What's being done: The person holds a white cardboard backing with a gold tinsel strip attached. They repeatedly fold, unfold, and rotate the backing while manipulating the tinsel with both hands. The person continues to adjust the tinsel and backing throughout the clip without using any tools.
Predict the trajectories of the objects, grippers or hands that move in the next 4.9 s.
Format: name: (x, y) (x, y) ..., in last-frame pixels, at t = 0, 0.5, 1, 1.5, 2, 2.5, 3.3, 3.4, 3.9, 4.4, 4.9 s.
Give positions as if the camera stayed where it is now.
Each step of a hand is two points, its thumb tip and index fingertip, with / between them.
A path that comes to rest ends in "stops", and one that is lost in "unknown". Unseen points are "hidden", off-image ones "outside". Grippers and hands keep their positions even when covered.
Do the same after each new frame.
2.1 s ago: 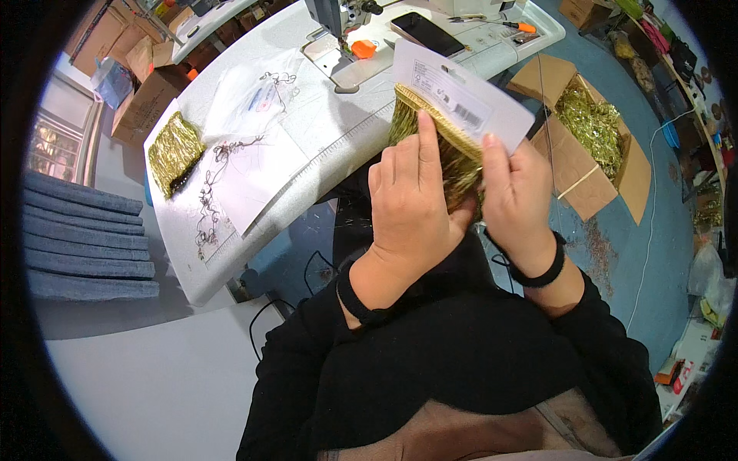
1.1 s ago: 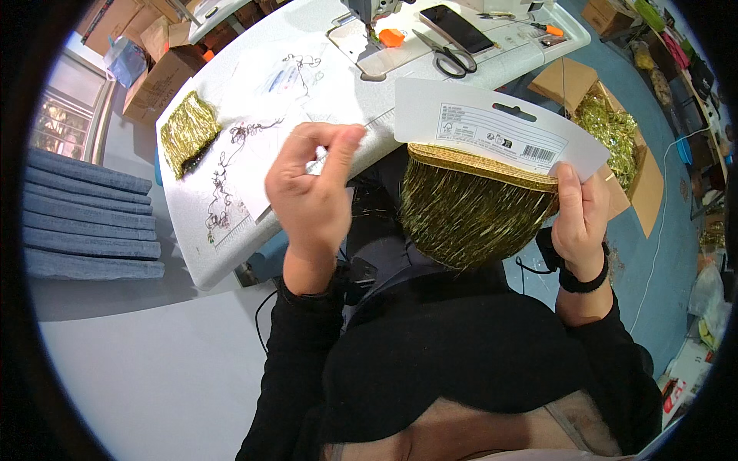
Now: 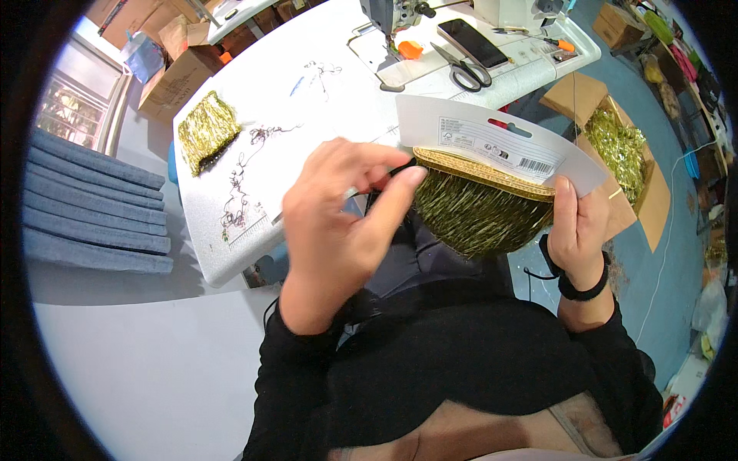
white card with gold tinsel fringe: (487, 175) (483, 187) (482, 179) (475, 181) (473, 181) (477, 178) (458, 178) (457, 180) (428, 196) (414, 208) (458, 178)
left hand: (402, 173)/(397, 162) (415, 159)/(406, 158) (332, 144)/(320, 149) (413, 153)/(406, 153) (400, 148)/(389, 151) (395, 156)/(377, 157) (367, 153)/(375, 154) (349, 150)/(361, 152) (364, 166)/(358, 159) (293, 157)/(292, 143) (230, 224)/(225, 212)
right hand: (561, 179)/(549, 174) (539, 195)/(528, 179) (546, 186)/(540, 176) (528, 196)/(522, 169) (532, 189)/(527, 171) (537, 187)/(533, 168) (526, 190)/(521, 169) (524, 191)/(520, 169) (490, 201)/(479, 179) (462, 207)/(463, 197) (523, 164)/(510, 157)

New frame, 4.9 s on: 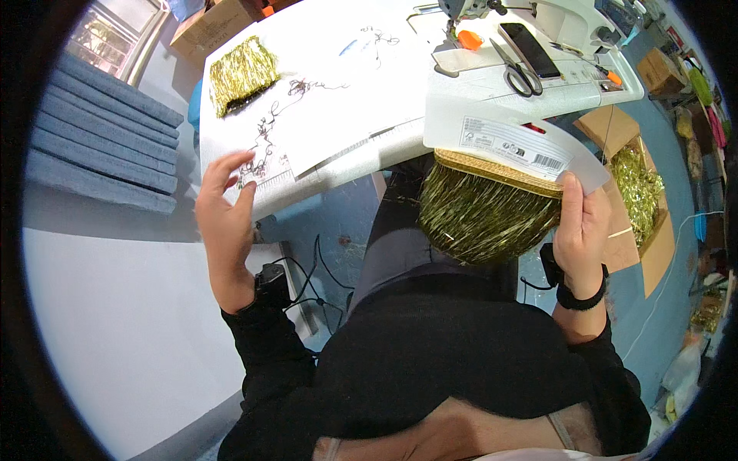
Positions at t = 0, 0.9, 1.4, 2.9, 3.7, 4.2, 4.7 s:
white card with gold tinsel fringe: (502, 175) (476, 200) (480, 184) (510, 181) (515, 176) stops
left hand: (252, 171)/(248, 157) (469, 203)/(465, 154) (481, 179)/(479, 150) (512, 202)/(504, 162) (502, 187)/(507, 153) (497, 182)/(504, 148) (497, 177)/(503, 147)
right hand: (567, 178)/(555, 168) (539, 202)/(530, 189) (534, 186)/(538, 181) (539, 180)/(549, 182) (528, 195)/(534, 186) (532, 195)/(538, 188) (519, 195)/(527, 185)

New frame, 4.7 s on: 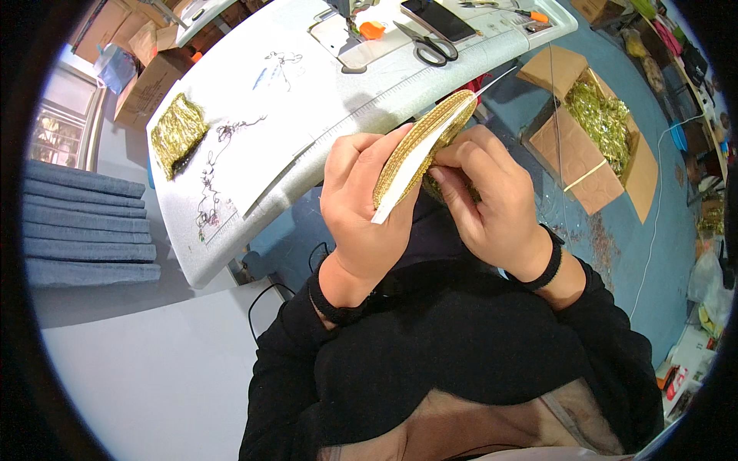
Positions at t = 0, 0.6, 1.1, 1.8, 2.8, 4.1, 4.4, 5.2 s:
white card with gold tinsel fringe: (423, 150) (434, 136) (441, 129) (432, 160) (412, 228) (431, 210) (431, 232) (432, 241)
left hand: (412, 160)/(403, 130) (410, 162)/(415, 130) (438, 159)/(412, 113) (400, 182)/(333, 99) (399, 262)/(382, 209) (425, 244)/(410, 189) (424, 267)/(411, 204) (423, 275)/(422, 214)
right hand: (439, 172)/(440, 160) (427, 186)/(436, 170) (419, 170)/(443, 155) (490, 176)/(490, 163) (472, 243)/(464, 195) (487, 219)/(510, 182) (493, 231)/(521, 191) (497, 241)/(517, 198)

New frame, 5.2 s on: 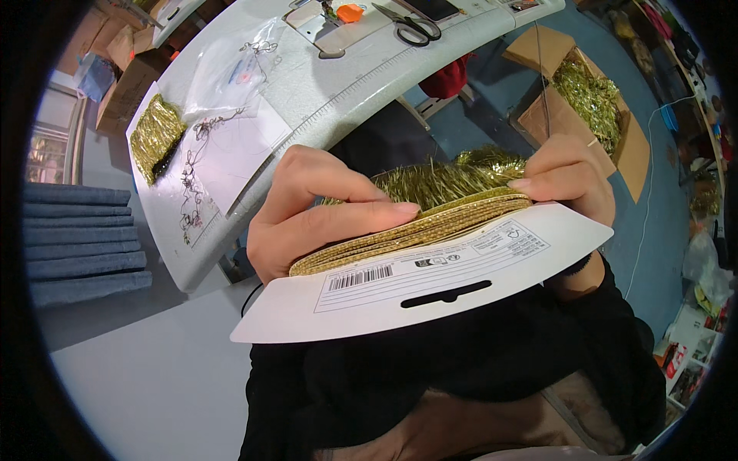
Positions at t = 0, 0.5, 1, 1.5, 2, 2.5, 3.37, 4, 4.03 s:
white card with gold tinsel fringe: (420, 234) (413, 217) (409, 200) (407, 185) (397, 174) (395, 176) (388, 159) (393, 134) (394, 133)
left hand: (412, 272)/(407, 206) (406, 262)/(398, 198) (407, 232)/(396, 184) (407, 217)/(392, 176) (401, 197)/(384, 160) (403, 197)/(385, 161) (396, 176)/(375, 143) (389, 150)/(370, 124) (389, 151)/(373, 122)
right hand: (491, 229)/(512, 182) (477, 210)/(502, 177) (458, 198)/(486, 170) (453, 175)/(493, 165) (443, 165)/(476, 158) (439, 171)/(463, 167) (427, 172)/(442, 164) (434, 151)/(441, 139) (432, 151)/(440, 140)

